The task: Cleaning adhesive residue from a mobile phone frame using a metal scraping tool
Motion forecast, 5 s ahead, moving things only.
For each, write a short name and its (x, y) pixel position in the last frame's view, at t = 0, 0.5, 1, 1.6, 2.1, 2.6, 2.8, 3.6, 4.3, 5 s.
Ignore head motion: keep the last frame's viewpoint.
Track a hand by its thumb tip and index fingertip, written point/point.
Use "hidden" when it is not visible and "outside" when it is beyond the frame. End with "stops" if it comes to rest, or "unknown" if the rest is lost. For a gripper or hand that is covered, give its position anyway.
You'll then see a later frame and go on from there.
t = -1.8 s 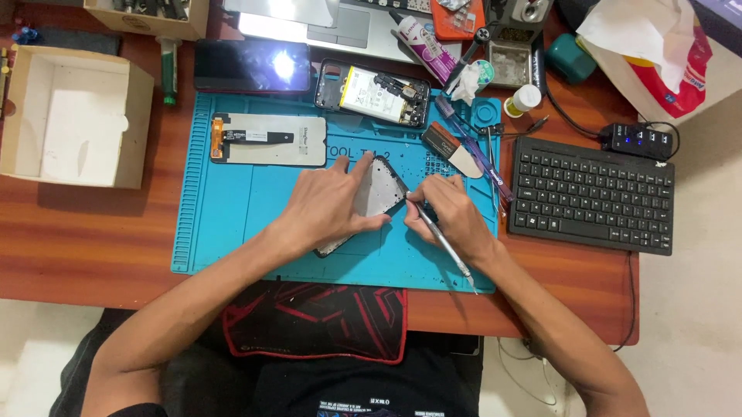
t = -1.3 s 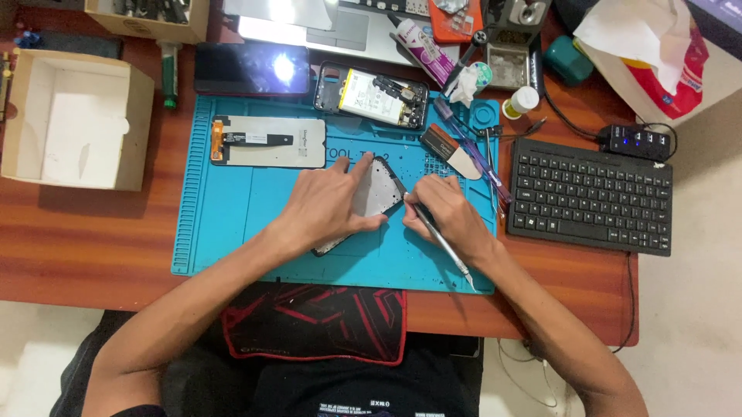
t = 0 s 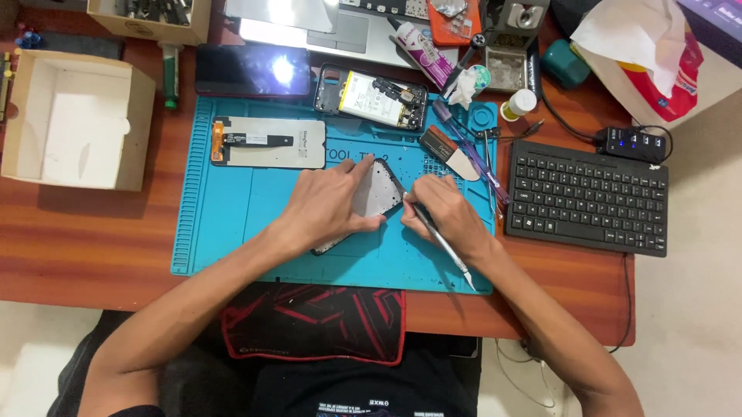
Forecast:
black phone frame with gray plate: (358, 206) (359, 207) (357, 207) (360, 208) (361, 208) (363, 209) (363, 208) (363, 207) (369, 210) (375, 213)
silver metal scraping tool: (438, 236) (434, 231) (428, 221) (444, 237) (446, 242) (450, 242) (449, 243) (440, 229) (440, 217) (424, 222)
left hand: (385, 219)/(370, 160) (387, 218)/(370, 161) (388, 217)/(369, 161) (386, 218)/(371, 161) (388, 219)/(371, 162) (388, 216)/(369, 160) (390, 215)/(368, 160) (390, 213)/(365, 161) (371, 184)/(363, 153) (373, 185)/(363, 157)
right hand: (407, 201)/(411, 207) (404, 196)/(408, 200) (393, 186)/(399, 188) (410, 205)/(415, 208) (408, 208)/(415, 211) (416, 207)/(422, 209) (414, 207)/(420, 209) (411, 201)/(414, 205) (412, 188)/(409, 187) (399, 198)/(401, 197)

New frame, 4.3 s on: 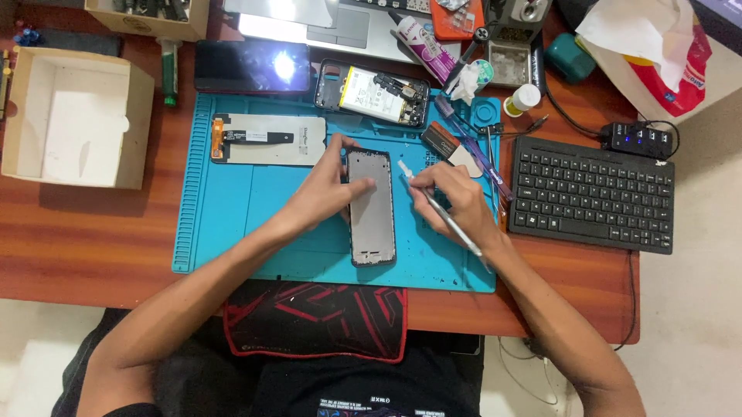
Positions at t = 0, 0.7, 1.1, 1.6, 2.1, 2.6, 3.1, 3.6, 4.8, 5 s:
black phone frame with gray plate: (371, 207) (377, 211) (379, 209) (377, 191) stops
silver metal scraping tool: (443, 214) (426, 219) (427, 215) (429, 215) (444, 232) (439, 236) (429, 225) (449, 236) (448, 233) (440, 230)
left hand: (373, 181)/(364, 150) (374, 182)/(364, 154) (376, 180)/(363, 153) (376, 166)/(350, 139) (365, 171)/(355, 146) (364, 171)/(356, 145) (364, 170)/(357, 146) (365, 172)/(358, 147) (361, 168)/(355, 141) (362, 168)/(355, 142)
right hand: (414, 185)/(411, 184) (401, 195)/(403, 194) (400, 186)/(399, 184) (401, 192)/(401, 186) (411, 203)/(413, 204) (408, 201)/(409, 204) (399, 192)/(405, 195) (413, 206)/(420, 210) (411, 208)/(414, 206) (404, 204)/(408, 202)

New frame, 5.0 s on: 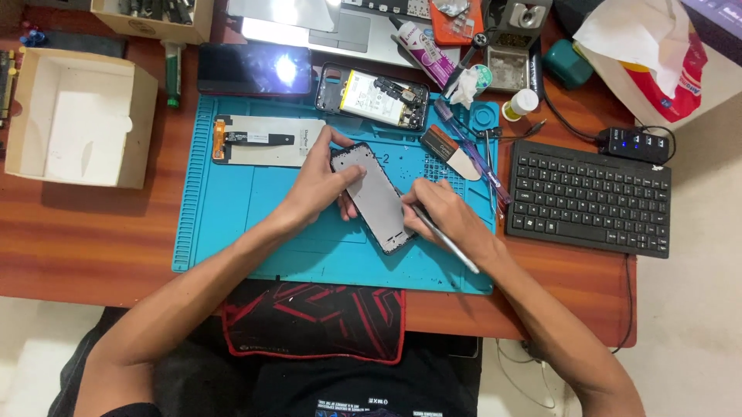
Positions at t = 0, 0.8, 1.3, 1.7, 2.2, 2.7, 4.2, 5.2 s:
black phone frame with gray plate: (372, 198) (374, 197) (374, 198) (374, 198) (373, 196) (373, 198) (375, 198) (382, 211)
silver metal scraping tool: (438, 232) (436, 224) (433, 220) (427, 216) (429, 220) (431, 226) (423, 216) (436, 225)
left hand: (361, 170)/(354, 144) (360, 169)/(353, 145) (360, 168)/(354, 144) (361, 171)/(354, 146) (359, 170)/(352, 145) (360, 169)/(354, 144) (362, 172)/(355, 147) (372, 181)/(366, 157)
right hand: (403, 206)/(406, 204) (399, 198)/(402, 196) (395, 194)/(399, 193) (395, 195)/(399, 191) (403, 196)/(408, 195) (406, 203)/(409, 203) (394, 190)/(399, 190) (405, 200)/(409, 200)

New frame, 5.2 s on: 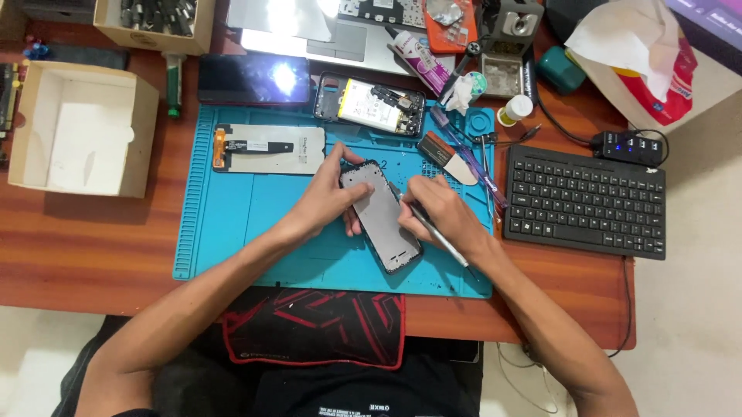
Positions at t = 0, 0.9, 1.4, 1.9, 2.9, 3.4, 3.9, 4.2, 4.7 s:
silver metal scraping tool: (434, 231) (427, 222) (427, 222) (423, 226) (421, 221) (424, 220) (425, 227) stops
right hand: (404, 206)/(408, 206) (397, 198)/(402, 199) (395, 197)/(400, 198) (393, 197)/(396, 197) (390, 196)/(395, 194) (393, 192)/(398, 194) (397, 201)/(400, 202) (398, 202)/(399, 199) (391, 195)/(395, 196)

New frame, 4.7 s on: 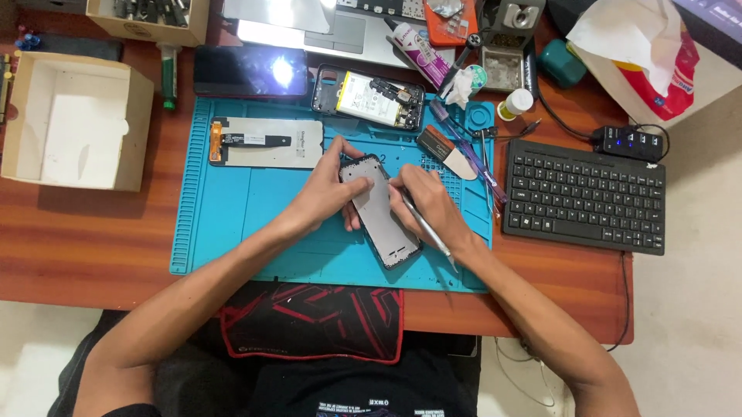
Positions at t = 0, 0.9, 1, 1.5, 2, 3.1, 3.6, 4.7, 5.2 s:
black phone frame with gray plate: (380, 211) (380, 213) (380, 214) (380, 201) (345, 166) (343, 164) (343, 165) (349, 171) (351, 177)
silver metal scraping tool: (422, 222) (421, 215) (421, 216) (443, 222) (434, 230) (438, 228) (436, 232) (434, 231) (429, 232)
left hand: (369, 182)/(364, 158) (370, 184)/(367, 162) (370, 184)/(366, 159) (366, 173)/(362, 149) (347, 150)/(310, 105) (348, 154)/(349, 126) (350, 155)/(353, 129) (367, 160)/(359, 155) (369, 161)/(361, 163)
right hand: (390, 189)/(394, 190) (385, 181)/(390, 180) (386, 182)/(392, 182) (404, 187)/(409, 187) (392, 200)/(393, 192) (401, 197)/(404, 195) (397, 200)/(405, 199) (398, 199)/(403, 203) (392, 198)/(402, 204)

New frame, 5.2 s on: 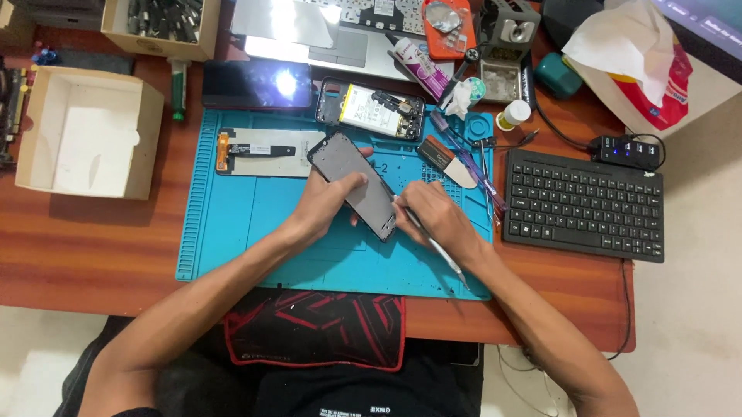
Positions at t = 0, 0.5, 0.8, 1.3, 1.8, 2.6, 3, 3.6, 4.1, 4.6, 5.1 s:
black phone frame with gray plate: (354, 185) (357, 187) (361, 190) (362, 189) (357, 185) (357, 184) (357, 184) (361, 188) (366, 194) stops
silver metal scraping tool: (430, 240) (429, 237) (440, 243) (439, 224) (438, 231) (437, 226) (435, 221) (438, 221) (448, 230) (438, 222) (443, 227)
left hand: (371, 170)/(364, 172) (371, 173)/(366, 174) (371, 174)/(367, 174) (377, 174)/(371, 168) (372, 171)/(363, 158) (373, 171)/(364, 159) (373, 169)/(367, 158) (375, 174)/(369, 164) (380, 181)/(373, 172) stops
right hand: (394, 206)/(403, 212) (395, 204)/(401, 209) (406, 207)/(413, 215) (408, 197)/(407, 195) (403, 204)/(404, 199) (401, 200)/(401, 196) (399, 196)/(401, 194) (398, 191)/(399, 193) (405, 197)/(411, 202) (400, 191)/(400, 192) (402, 195)/(405, 194)

